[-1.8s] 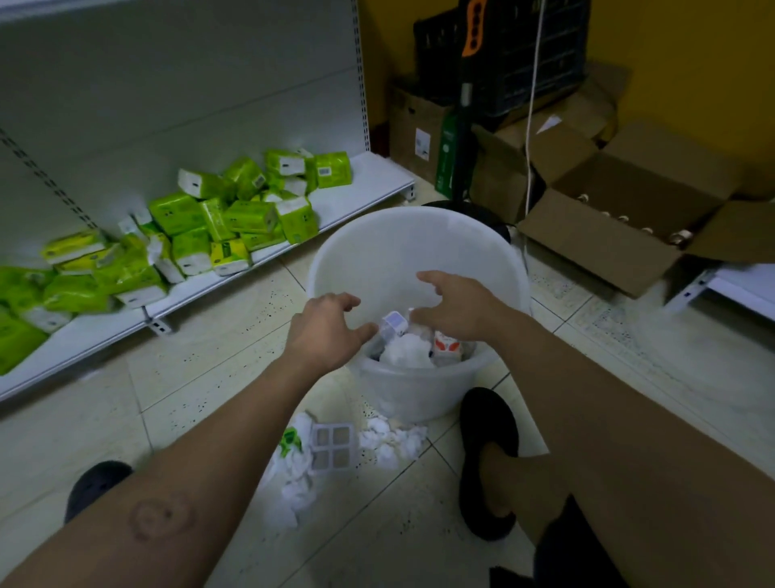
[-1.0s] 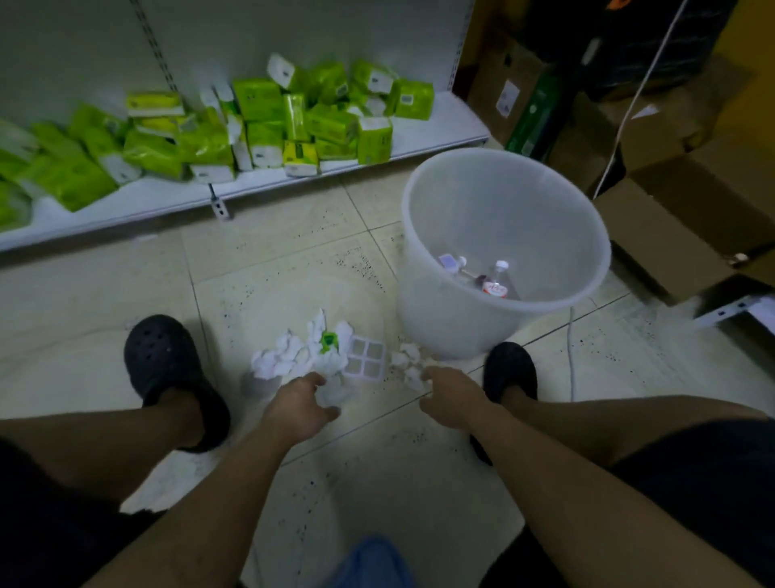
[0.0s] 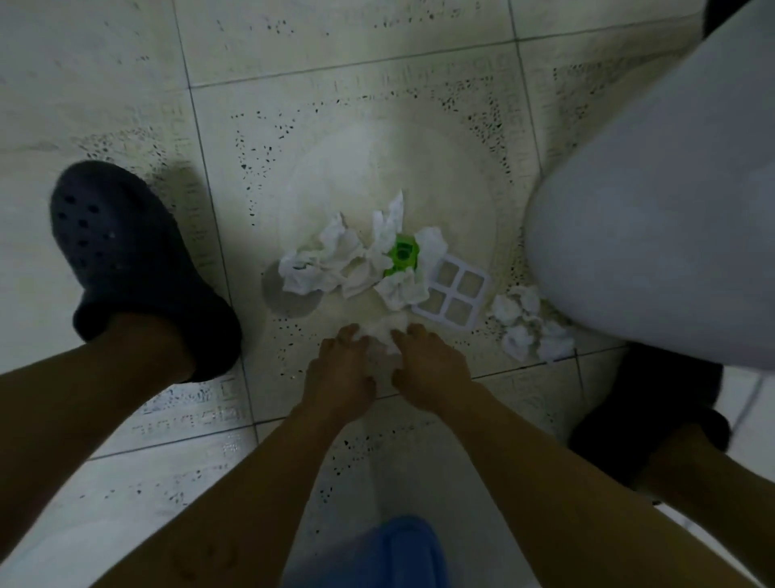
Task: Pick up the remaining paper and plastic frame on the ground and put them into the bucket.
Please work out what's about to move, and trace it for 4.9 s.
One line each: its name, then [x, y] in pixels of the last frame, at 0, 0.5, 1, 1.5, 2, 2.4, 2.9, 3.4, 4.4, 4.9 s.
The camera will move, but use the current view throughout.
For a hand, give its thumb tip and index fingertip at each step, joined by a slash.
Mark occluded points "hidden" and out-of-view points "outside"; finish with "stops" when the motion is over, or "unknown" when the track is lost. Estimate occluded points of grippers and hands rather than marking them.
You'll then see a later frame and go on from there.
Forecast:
crumpled white tissue: [381, 336] [418, 347] outside [546, 359] [461, 326] [481, 338] outside outside hidden hidden
crumpled white tissue: [402, 289] [402, 289] [402, 289] [402, 289] [407, 307] [412, 324] [731, 213] outside hidden hidden
left hand: [369, 375]/[372, 339] [387, 344]/[383, 339] outside [421, 341]/[410, 302] [417, 316]/[416, 293] [411, 328]/[414, 309] outside/[736, 182] outside [469, 391]/[456, 330] [445, 339]/[440, 320]
right hand: [392, 368]/[392, 330] [451, 348]/[447, 336] outside [558, 356]/[547, 321] [467, 315]/[468, 306] [487, 331]/[485, 318] outside outside [574, 461]/[574, 416] [492, 353]/[492, 313]

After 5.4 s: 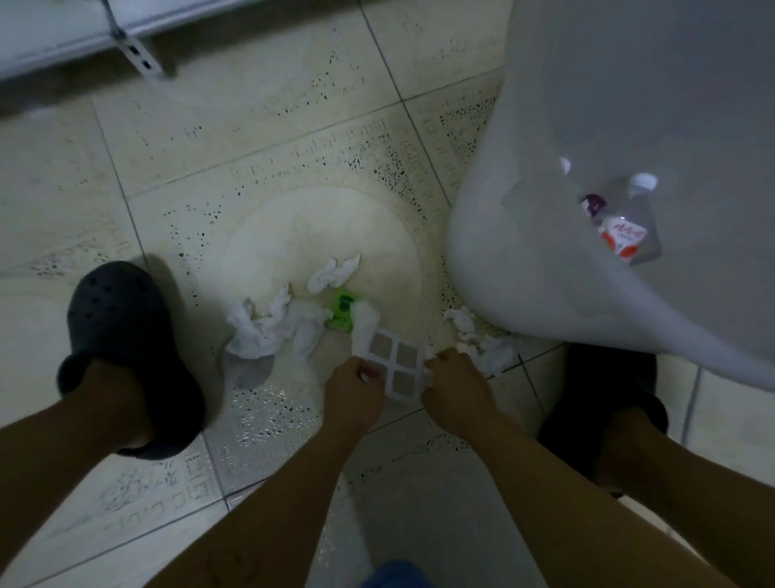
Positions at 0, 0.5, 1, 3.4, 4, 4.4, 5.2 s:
white plastic grid frame: [395, 365] [353, 409] [387, 328] hidden hidden hidden hidden
crumpled white tissue: [429, 360] [446, 340] [485, 298] hidden hidden hidden hidden
crumpled white tissue: [363, 325] [409, 395] [453, 587] [399, 489] [417, 379] hidden outside
crumpled white tissue: [308, 325] [308, 325] hidden [311, 392] [350, 304] [539, 175] hidden
left hand: [376, 373]/[379, 373] [317, 399]/[324, 369] [278, 348]/[335, 320] [300, 421]/[304, 396] [326, 362]/[322, 353] unknown
right hand: [428, 382]/[426, 369] [434, 415]/[438, 394] [521, 434]/[509, 365] [404, 525]/[417, 476] [398, 397]/[421, 396] unknown

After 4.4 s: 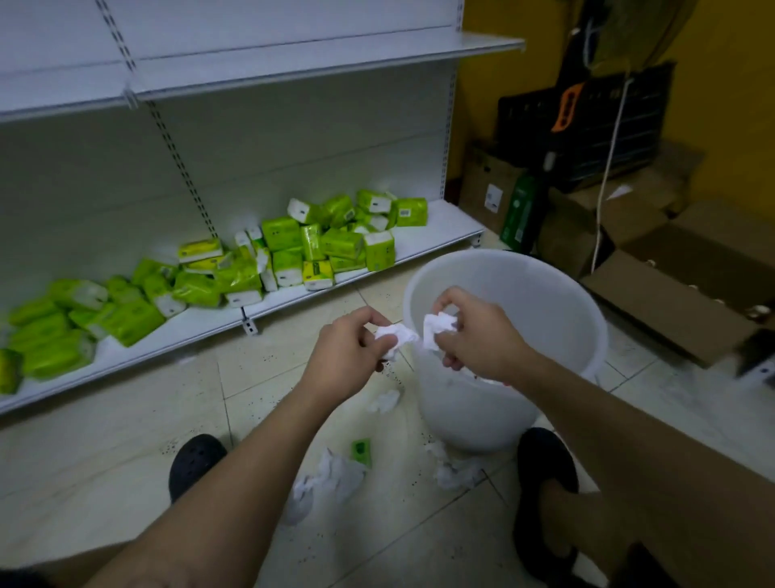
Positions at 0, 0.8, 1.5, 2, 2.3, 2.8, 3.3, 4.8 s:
small green packet: [361, 452] [361, 452] [361, 452] [361, 452] [367, 450] [359, 436] [378, 345] hidden
crumpled white tissue: [438, 327] [496, 362] hidden hidden hidden hidden hidden hidden
crumpled white tissue: [384, 401] [384, 401] [384, 401] [384, 401] [383, 431] [386, 421] [431, 348] hidden
left hand: [393, 337]/[390, 334] [467, 347]/[459, 314] [334, 435]/[323, 410] [362, 447]/[349, 427] [373, 464]/[361, 437] [376, 441]/[359, 423] [390, 359]/[373, 333] [367, 477]/[353, 467]
right hand: [443, 332]/[437, 321] [500, 349]/[505, 303] [380, 430]/[383, 401] [378, 412]/[382, 385] [390, 424]/[391, 419] [378, 421]/[377, 428] [421, 349]/[419, 341] [428, 507]/[437, 487]

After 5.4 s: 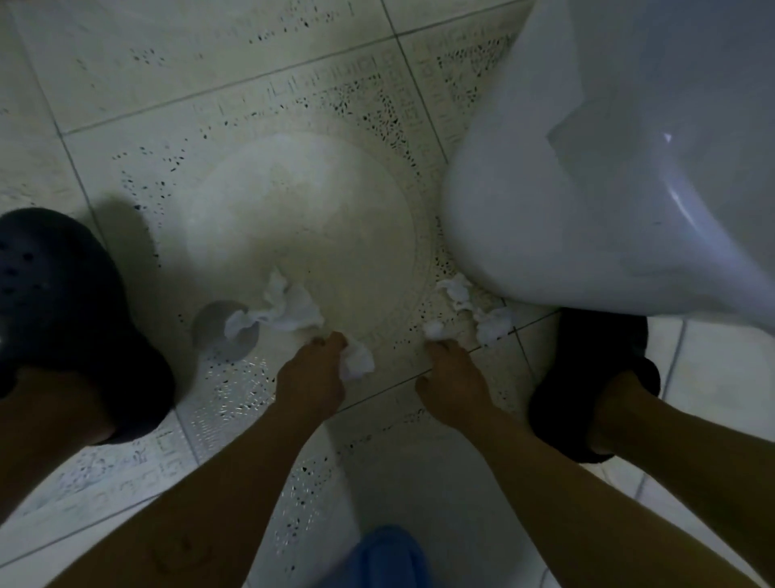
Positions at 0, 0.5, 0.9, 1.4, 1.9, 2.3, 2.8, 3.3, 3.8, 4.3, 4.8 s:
crumpled white tissue: [356, 359] [351, 341] [351, 350] [367, 317] [666, 289] outside outside hidden hidden hidden hidden
crumpled white tissue: [437, 331] [422, 355] [424, 397] [437, 340] hidden outside hidden hidden hidden hidden hidden
crumpled white tissue: [455, 290] [455, 290] [455, 290] [455, 290] [455, 290] [455, 290] [455, 290] [455, 290] [455, 290] [455, 290] [423, 311]
crumpled white tissue: [493, 324] [493, 324] [493, 324] [493, 324] [493, 324] [493, 324] [493, 324] [493, 324] [493, 324] [493, 324] [481, 340]
left hand: [340, 374]/[344, 342] [345, 341]/[342, 344] [335, 348]/[354, 348] [359, 325]/[357, 288] unknown
right hand: [420, 374]/[428, 338] [417, 372]/[422, 325] [433, 385]/[431, 393] [449, 339]/[449, 336] unknown

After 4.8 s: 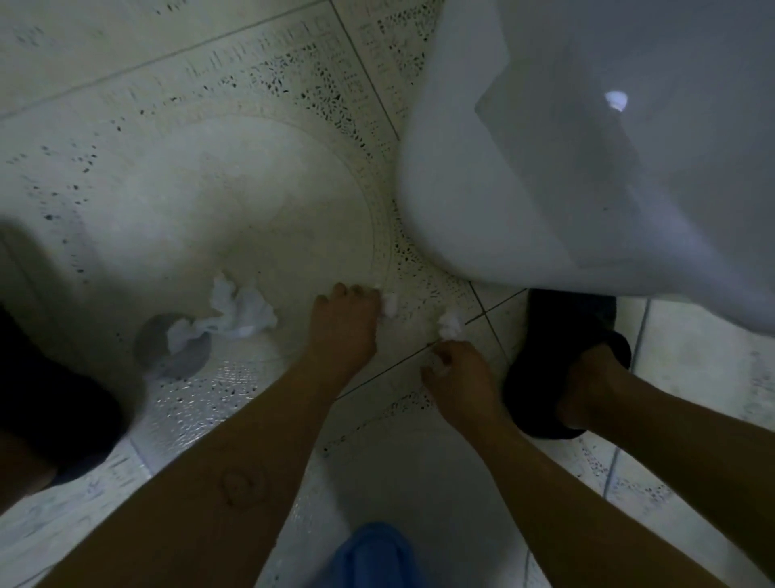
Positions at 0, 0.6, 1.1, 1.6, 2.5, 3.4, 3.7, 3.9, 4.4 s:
crumpled white tissue: [387, 303] [338, 322] [281, 347] hidden outside hidden hidden hidden hidden
crumpled white tissue: [451, 326] [441, 340] [389, 358] [716, 397] outside hidden hidden hidden hidden
left hand: [368, 324]/[369, 297] [340, 325]/[333, 346] [281, 361]/[289, 350] unknown
right hand: [427, 365]/[432, 345] [442, 343]/[444, 324] [382, 362]/[390, 372] unknown

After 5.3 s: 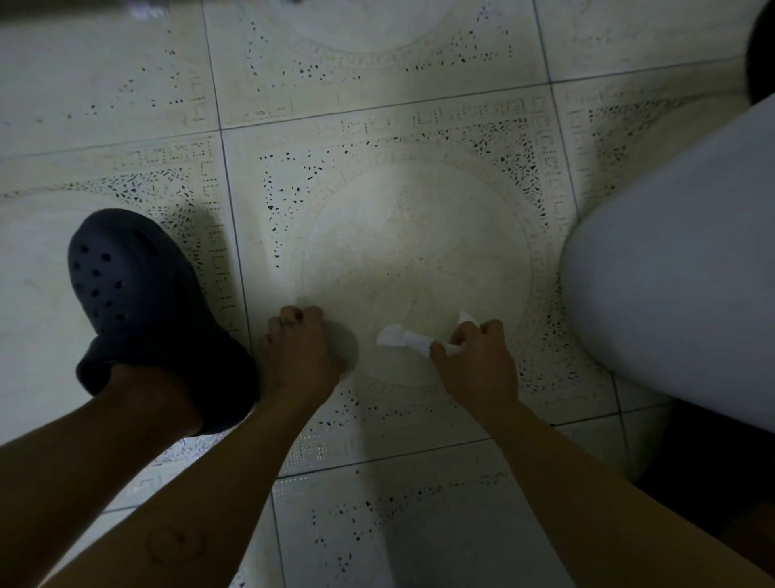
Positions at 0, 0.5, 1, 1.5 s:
translucent round plastic lid: [332, 349] [363, 352] [543, 298] hidden
crumpled white tissue: [424, 341] [451, 334] [647, 277] hidden
left hand: [338, 367]/[314, 317] [352, 338]/[342, 339] [467, 248]/[461, 254] unknown
right hand: [438, 340]/[455, 343] [461, 339]/[453, 335] [679, 306]/[659, 311] unknown

